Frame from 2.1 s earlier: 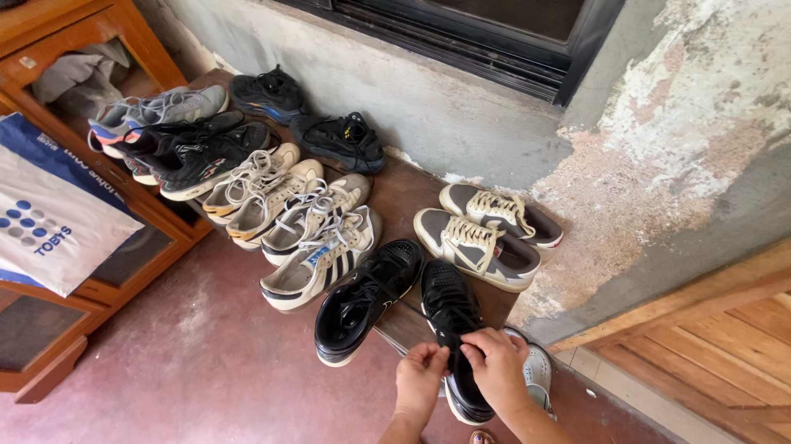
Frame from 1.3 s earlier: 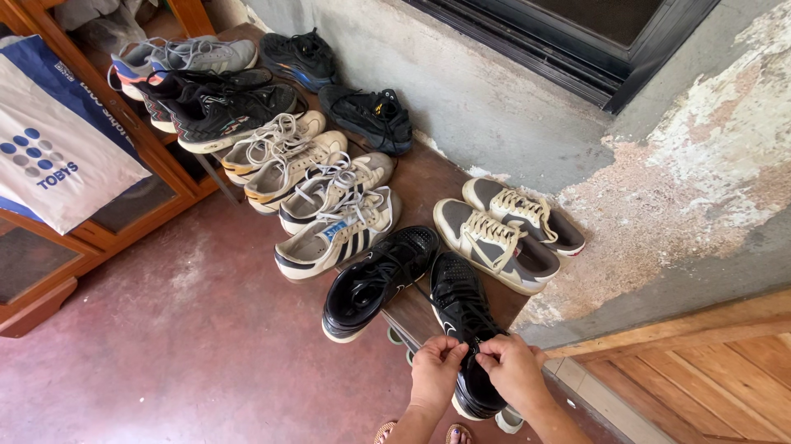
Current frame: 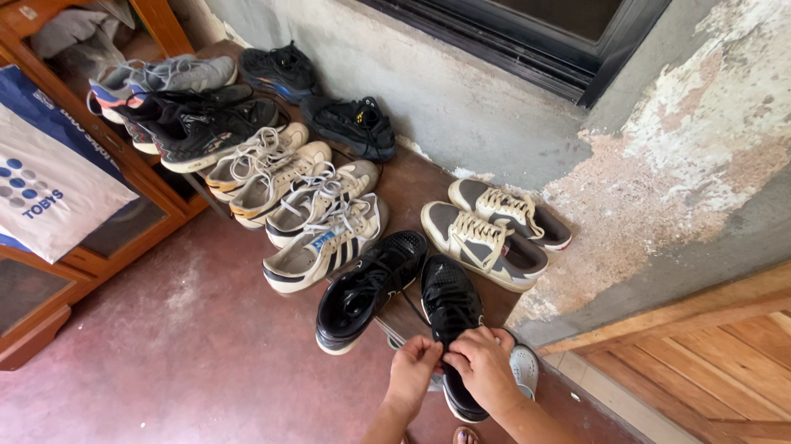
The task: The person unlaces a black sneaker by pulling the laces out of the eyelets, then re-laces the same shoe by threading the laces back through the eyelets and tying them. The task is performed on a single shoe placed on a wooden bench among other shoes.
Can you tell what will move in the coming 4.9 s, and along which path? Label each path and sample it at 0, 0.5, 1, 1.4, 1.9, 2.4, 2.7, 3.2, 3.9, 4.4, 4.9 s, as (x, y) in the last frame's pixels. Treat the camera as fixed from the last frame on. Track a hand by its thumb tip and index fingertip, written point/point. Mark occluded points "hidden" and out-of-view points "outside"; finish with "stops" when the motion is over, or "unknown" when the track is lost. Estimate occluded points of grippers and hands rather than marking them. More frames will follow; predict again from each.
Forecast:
black sneaker with white swoosh: (455, 331) (456, 327) (465, 333) (459, 330) (455, 313) (455, 321) stops
black shoelace: (445, 345) (452, 341) (438, 326) (428, 322) (430, 319) (419, 304) (418, 299) (425, 304) (425, 305) (426, 306) (419, 300)
left hand: (439, 343)/(440, 350) (440, 349)/(440, 344) (433, 328)/(442, 334) (423, 337)/(436, 341) (432, 359)/(443, 354) (439, 352)/(450, 347) (444, 343)/(455, 339) (444, 341)/(454, 331) (446, 342)/(453, 332) (447, 334)/(454, 330) (447, 333)/(455, 330)
right hand: (446, 354)/(451, 349) (463, 354)/(462, 346) (445, 334)/(437, 325) (442, 329)/(441, 325) (451, 330)/(454, 328) (450, 332)/(453, 330) (453, 342)/(453, 334) (448, 334)/(446, 331) (443, 337)/(447, 334) (446, 326)/(453, 317) (444, 329)/(444, 327)

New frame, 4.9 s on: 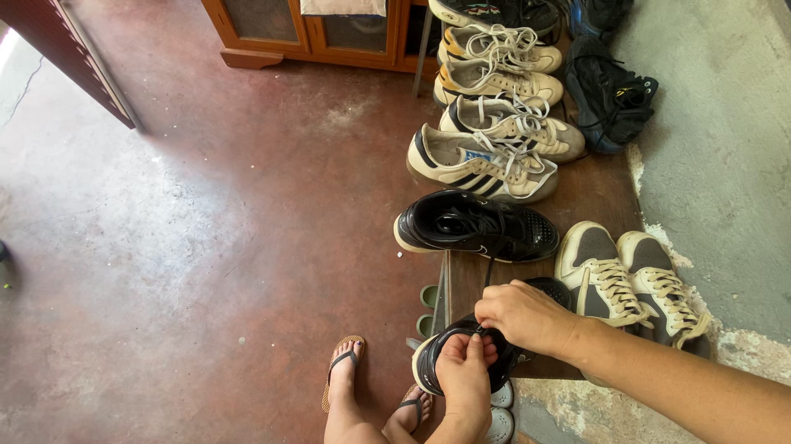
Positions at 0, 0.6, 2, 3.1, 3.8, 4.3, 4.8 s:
black shoelace: (486, 284) (488, 288) (466, 293) (515, 224) (624, 339) (559, 310) (535, 316)
left hand: (477, 335)/(485, 341) (477, 338)/(486, 341) (461, 295)/(458, 296) (516, 276)/(523, 278) (485, 334)/(468, 314) (526, 317)/(533, 317) (507, 351)/(492, 324)
right hand: (483, 326)/(484, 324) (482, 335)/(482, 330) (474, 296)/(472, 297) (512, 168)/(504, 157) (716, 307)/(698, 310) (537, 293)/(524, 306) (511, 321)/(497, 327)

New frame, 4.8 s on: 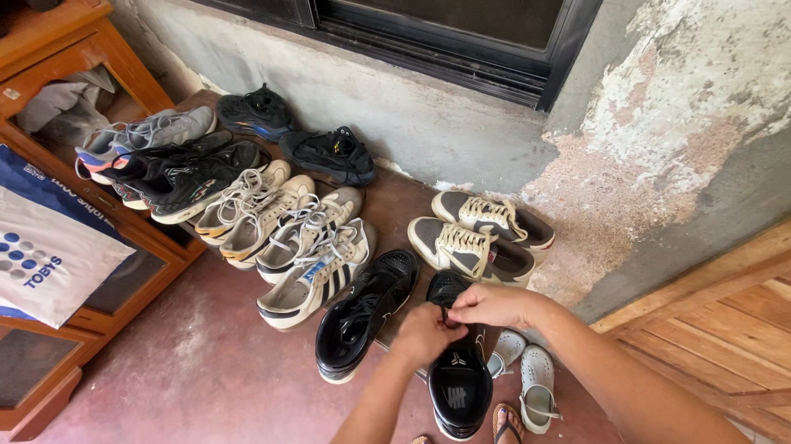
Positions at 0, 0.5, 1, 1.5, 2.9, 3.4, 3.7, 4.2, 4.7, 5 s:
black sneaker with white swoosh: (457, 352) (457, 352) (457, 352) (457, 352) (457, 352) (453, 344) (464, 323) (467, 372) (452, 362) (452, 369)
black sneaker with white swoosh: (366, 313) (366, 313) (366, 313) (366, 313) (366, 313) (366, 313) (366, 313) (350, 315) (368, 304) (373, 315)
black shoelace: (449, 319) (456, 340) (447, 341) (456, 321) (456, 342) (445, 335) stops
left hand: (466, 334)/(444, 329) (339, 332)/(326, 330) (418, 360)/(412, 357) (458, 316)/(463, 315) (407, 364)/(402, 363) (445, 385)/(429, 336) (474, 380)/(440, 330) (345, 343)/(349, 317) (369, 334)/(388, 312) (371, 333)/(387, 306)
right hand: (448, 317)/(448, 327) (540, 324)/(539, 324) (466, 344)/(474, 340) (473, 323)/(474, 329) (507, 328)/(506, 342) (476, 374)/(470, 325) (501, 343)/(478, 300) (499, 400)/(504, 362) (470, 398)/(484, 365) (460, 373)/(494, 343)

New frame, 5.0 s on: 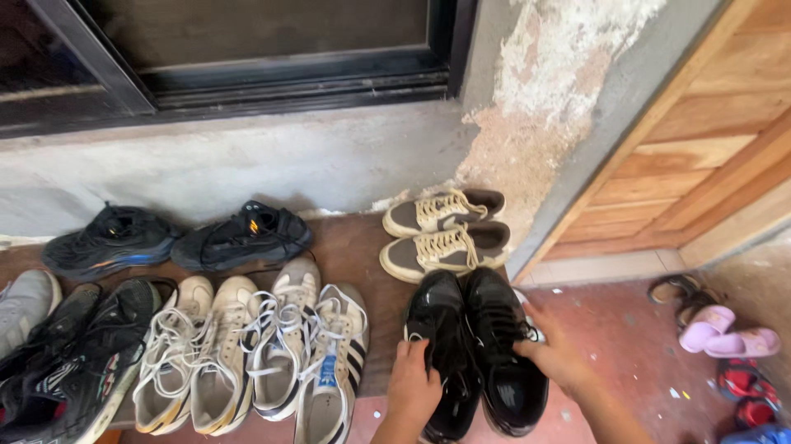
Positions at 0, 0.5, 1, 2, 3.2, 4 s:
black sneaker with white swoosh: (504, 345) (506, 333) (506, 333) (487, 292) (495, 300) (495, 300)
black sneaker with white swoosh: (442, 352) (441, 344) (440, 316) (433, 306) stops
gray-brown and cream sneaker: (445, 252) (443, 253) (438, 207) (437, 199) stops
black shoelace: hidden hidden hidden hidden (446, 214) (380, 248)
left hand: (431, 367)/(425, 334) (416, 380)/(413, 354) (410, 346)/(410, 326) (415, 310)/(410, 300) (393, 214)/(394, 215) (378, 216)/(370, 198)
right hand: (517, 344)/(523, 301) (469, 229)/(462, 223) (462, 182)/(462, 178) (514, 295)/(497, 264) (505, 208)/(500, 207) (469, 236)/(455, 224)

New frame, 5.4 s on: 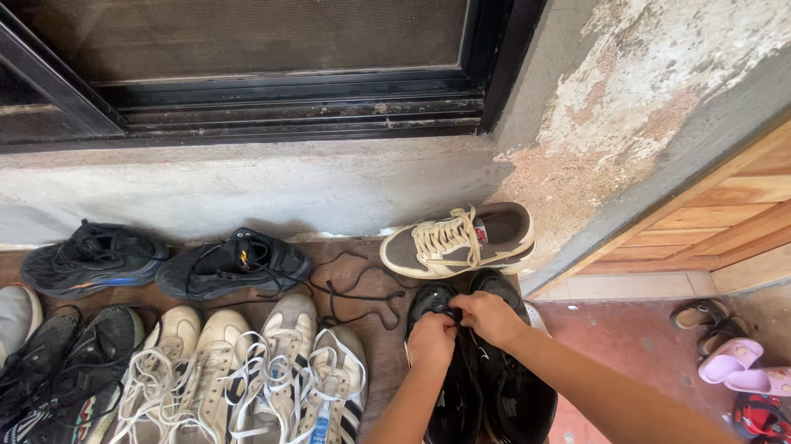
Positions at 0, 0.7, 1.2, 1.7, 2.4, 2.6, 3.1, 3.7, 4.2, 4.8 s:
black shoelace: (365, 296) (351, 300) (518, 291) (432, 299) (429, 273) (400, 307) (420, 310) (426, 327) stops
left hand: (453, 329)/(452, 323) (440, 333)/(437, 323) (381, 300)/(389, 291) (422, 294)/(417, 285) (378, 294)/(389, 297) (393, 295)/(399, 288) (419, 324)/(418, 304) (410, 323)/(410, 325) (405, 322)/(410, 323) (420, 327)/(419, 324)
right hand: (465, 320)/(454, 305) (438, 320)/(438, 317) (751, 99)/(705, 116) (453, 315)/(450, 275) (486, 253)/(479, 221) (418, 330)/(417, 330) (429, 307)/(427, 310) (436, 333)/(437, 329) stops

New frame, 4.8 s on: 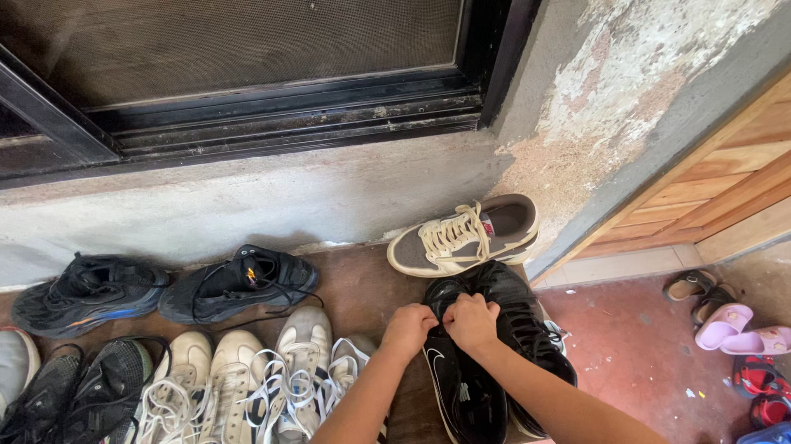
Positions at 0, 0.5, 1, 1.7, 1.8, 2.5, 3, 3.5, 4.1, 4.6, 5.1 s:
black shoelace: (440, 323) (442, 319) (526, 255) (465, 260) (470, 253) (403, 303) (396, 312) (398, 342) (383, 325) stops
left hand: (433, 323)/(432, 321) (458, 362)/(430, 306) (456, 359)/(425, 302) (466, 303)/(458, 281) (471, 324)/(463, 290) (354, 275)/(363, 276) (276, 290)/(284, 289) (381, 304)/(361, 291) (448, 337)/(446, 337) (441, 318)/(439, 318) (462, 317)/(461, 311)
right hand: (448, 327)/(446, 326) (449, 325)/(447, 323) (605, 214)/(593, 213) (495, 248)/(492, 252) (483, 248)/(478, 256) (513, 307)/(513, 306) (552, 297)/(554, 301) (501, 326)/(509, 323) (466, 330)/(473, 332) (476, 314)/(475, 309) (466, 315)/(466, 314)

